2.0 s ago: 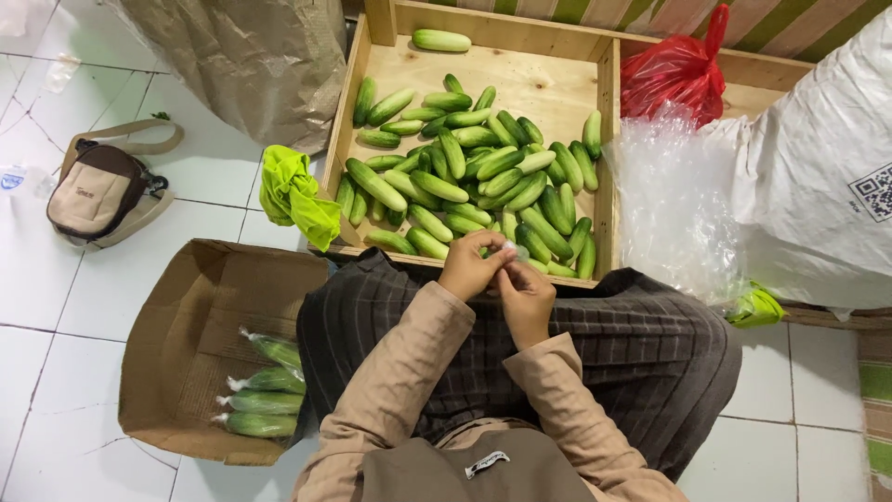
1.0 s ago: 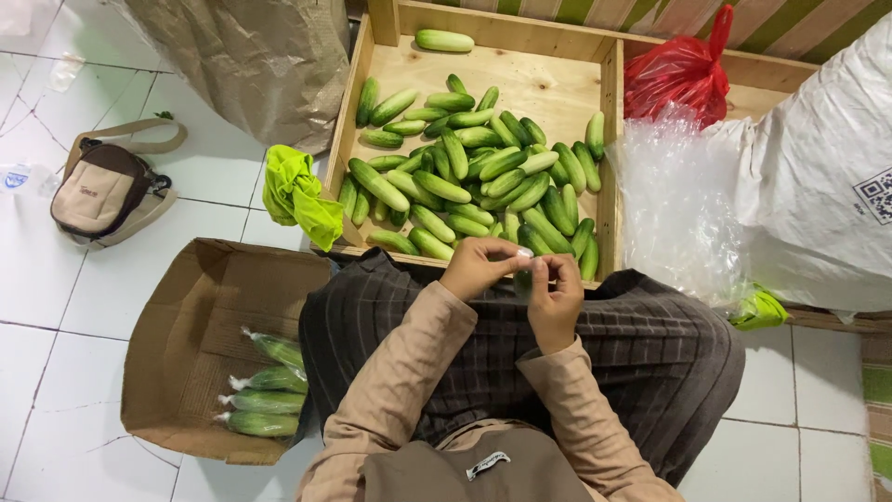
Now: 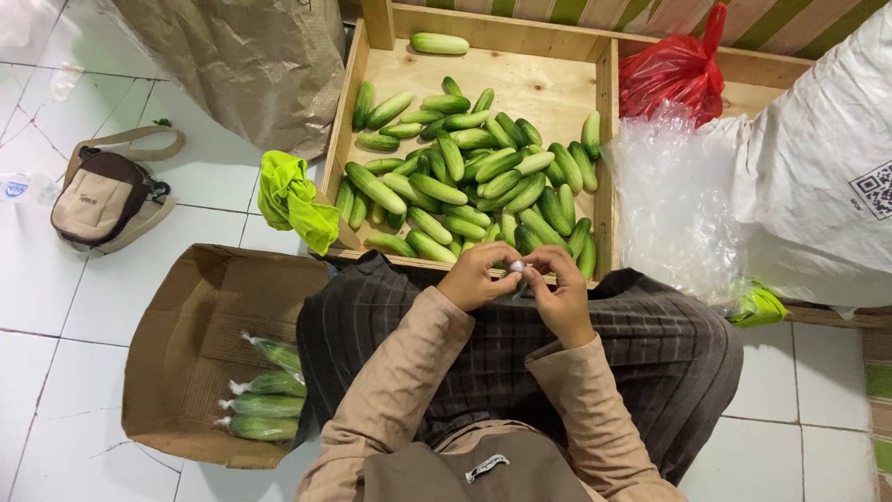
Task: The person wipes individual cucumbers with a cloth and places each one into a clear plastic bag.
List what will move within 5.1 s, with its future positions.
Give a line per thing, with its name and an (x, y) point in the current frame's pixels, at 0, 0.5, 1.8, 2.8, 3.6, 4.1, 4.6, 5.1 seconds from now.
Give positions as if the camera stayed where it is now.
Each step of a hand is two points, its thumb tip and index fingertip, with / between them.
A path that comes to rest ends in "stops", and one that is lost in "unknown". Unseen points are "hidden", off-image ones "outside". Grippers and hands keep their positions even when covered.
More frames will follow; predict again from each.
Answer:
cucumber in knotted clear bag: (517, 279) (517, 278) (533, 280) (447, 287) (278, 329) (266, 340) (273, 338) (277, 328)
lime green cloth: (294, 199) (294, 199) (294, 199) (294, 199) (294, 199) (294, 199) (294, 199) (278, 192)
left hand: (523, 276)/(521, 270) (521, 270)/(521, 263) (532, 270)/(543, 257) (407, 257)/(403, 242) (324, 365)/(302, 343) (329, 352)/(303, 341) (324, 357)/(310, 347) (306, 362)/(297, 351)
right hand: (523, 265)/(522, 257) (525, 263)/(524, 267) (540, 263)/(541, 266) (465, 295)/(446, 285) (285, 349)/(292, 335) (269, 365)/(286, 358) (280, 363)/(295, 358) (231, 248)/(204, 220)

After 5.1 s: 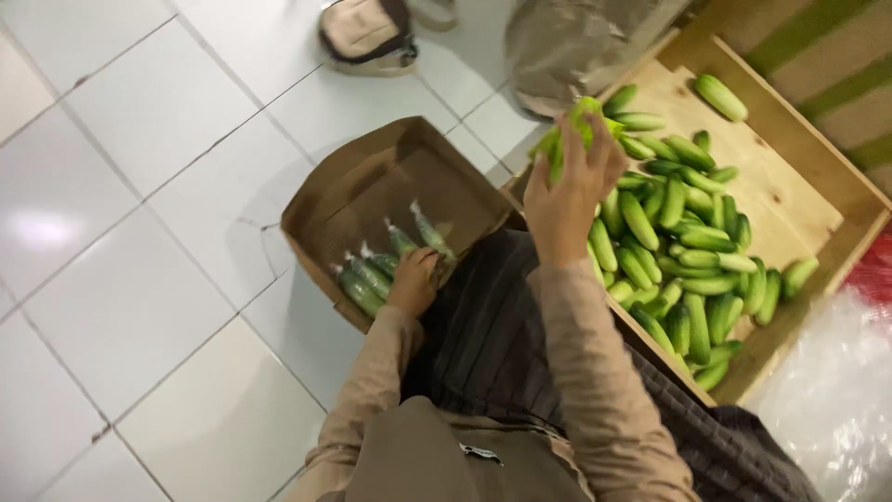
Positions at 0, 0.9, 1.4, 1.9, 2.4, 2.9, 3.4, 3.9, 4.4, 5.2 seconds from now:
lime green cloth: (574, 132) (660, 329) (641, 334) (632, 334) (645, 338) (671, 334) (674, 323) (686, 327) (677, 331) (687, 326)
pale green cucumber: (661, 255) (661, 255) (626, 252) (603, 250) (684, 257) (688, 319) (680, 328) (675, 341) (675, 338) (661, 326)
left hand: (441, 271)/(438, 257) (646, 288)/(657, 281) (605, 253)/(614, 245) (601, 260)/(620, 245) (688, 270)/(669, 254) (685, 300)/(677, 309) (686, 325)/(672, 334) (680, 320)/(682, 333) (694, 318)/(683, 335) (675, 305)/(685, 309)
right hand: (543, 156)/(556, 121) (705, 357)/(713, 340) (679, 356)/(690, 343) (670, 353)/(679, 340) (685, 354)/(691, 345) (701, 355)/(713, 332) (708, 322)/(744, 303) (746, 321)/(729, 312) (730, 330)/(738, 311) (723, 337)/(742, 313)

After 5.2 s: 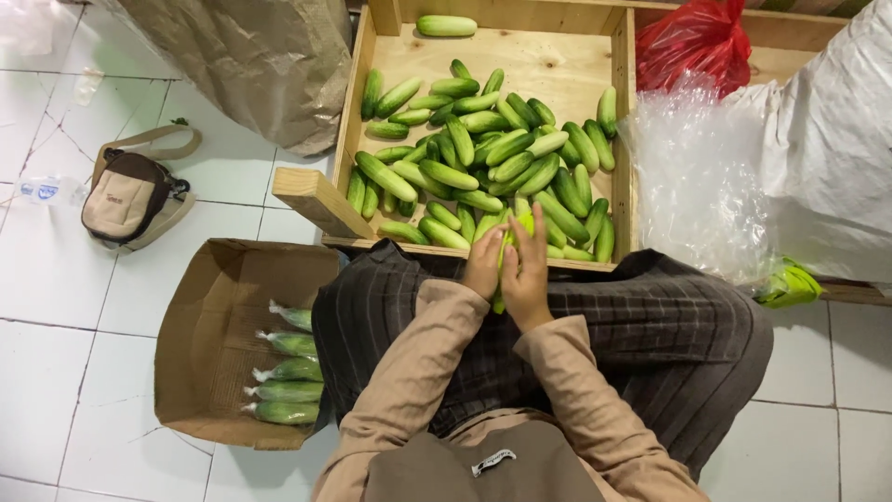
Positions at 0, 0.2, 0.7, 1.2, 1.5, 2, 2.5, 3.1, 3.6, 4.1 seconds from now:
lime green cloth: (516, 240) (522, 254) (514, 247) (495, 267) (520, 248) (493, 271) (519, 255) (520, 235) (499, 239) (528, 238)
pale green cucumber: (503, 254) (511, 268) (506, 260) (507, 234) (514, 266) (505, 232) (514, 253) (513, 255) (499, 244) (519, 273)
left hand: (497, 230)/(511, 225) (509, 234)/(523, 246) (509, 226)/(511, 220) (495, 216)/(500, 217) (512, 234)/(519, 235) (492, 220)/(500, 219) (511, 226)/(515, 224) (507, 228)/(519, 230) (494, 232)/(492, 219) (525, 250)/(527, 239)
right hand: (513, 244)/(510, 214) (520, 228)/(520, 227) (526, 221)/(522, 199) (503, 244)/(524, 209) (538, 206)/(544, 181) (499, 252)/(519, 217) (542, 223)/(541, 216) (526, 228)/(533, 215) (503, 248)/(513, 213) (535, 218)/(536, 236)

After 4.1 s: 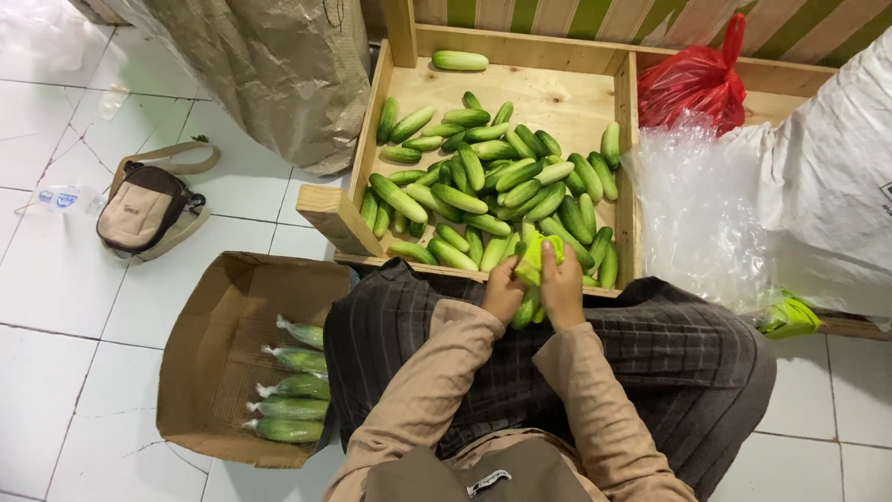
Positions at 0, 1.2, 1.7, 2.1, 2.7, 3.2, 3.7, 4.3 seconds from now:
lime green cloth: (537, 261) (509, 275) (524, 253) (487, 276) (527, 256) (487, 280) (513, 262) (485, 277)
pale green cucumber: (525, 296) (509, 277) (522, 291) (495, 252) (520, 292) (500, 254) (514, 286) (498, 250)
left hand: (532, 273)/(534, 263) (505, 248)/(514, 249) (527, 270)/(523, 266) (486, 237)/(488, 233) (527, 264)/(522, 258) (494, 240)/(495, 231) (521, 260)/(514, 245) (504, 260)/(488, 241)
right hand: (544, 242)/(544, 259) (518, 250)/(531, 227) (546, 232)/(537, 247) (503, 271)/(517, 243) (552, 228)/(543, 247) (500, 277)/(524, 243) (529, 230)/(531, 247) (501, 278)/(515, 245)

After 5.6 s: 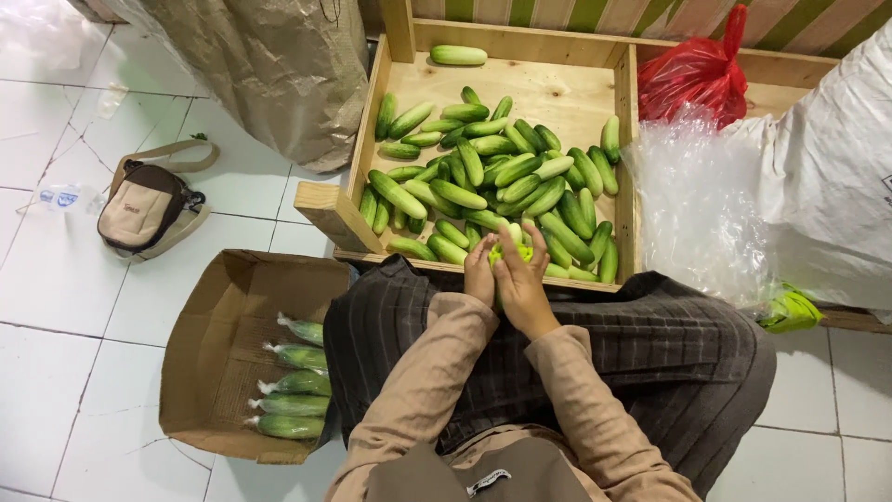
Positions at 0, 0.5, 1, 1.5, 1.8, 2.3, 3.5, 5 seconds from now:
lime green cloth: (510, 255) (521, 244) (512, 258) (546, 230) (473, 225) (299, 198) (340, 208) (340, 208)
pale green cucumber: (509, 254) (510, 277) (510, 261) (516, 284) (434, 262) (339, 259) (574, 284) (658, 308)
left hand: (487, 236)/(496, 237) (504, 235)/(511, 245) (494, 233)/(508, 247) (540, 262)/(531, 251) (443, 227)/(434, 227) (314, 234)/(315, 240) (568, 242)/(570, 261) (604, 238)/(602, 230)
right hand: (497, 260)/(500, 225) (521, 245)/(538, 221) (507, 255)/(529, 225) (547, 215)/(557, 207) (475, 217)/(485, 185) (306, 200)/(307, 174) (589, 275)/(562, 290) (677, 295)/(649, 300)

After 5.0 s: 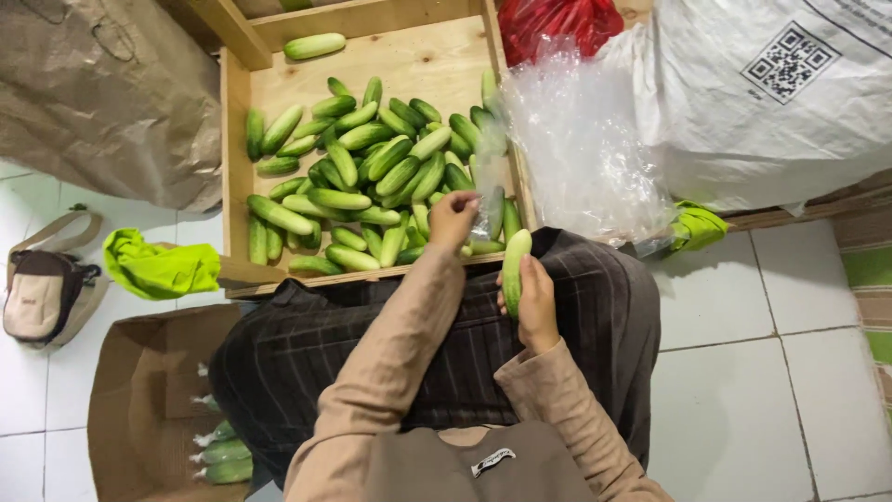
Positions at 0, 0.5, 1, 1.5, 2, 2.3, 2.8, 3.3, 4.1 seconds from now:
pale green cucumber: (516, 272) (492, 262) (434, 269) (426, 257) (393, 279) (402, 274) (400, 278) (391, 282) (378, 297)
clear plastic bag: (486, 188) (463, 244) (400, 243) (354, 251) (368, 249) (371, 248) (362, 263) (373, 270) (352, 279)
left hand: (481, 203)/(478, 195) (433, 296)/(437, 287) (376, 261)/(379, 226) (363, 250)/(363, 246) (369, 271)/(359, 258) (362, 258)/(348, 263) (352, 271)/(356, 269) (375, 276)/(351, 260) (352, 268)/(344, 258)
right hand: (528, 255)/(508, 265) (458, 275)/(480, 257) (405, 290)/(415, 269) (411, 281)/(419, 253) (387, 306)/(414, 271) (396, 298)/(423, 265) (394, 291)/(412, 276) (383, 296)/(402, 282) (387, 304)/(384, 298)

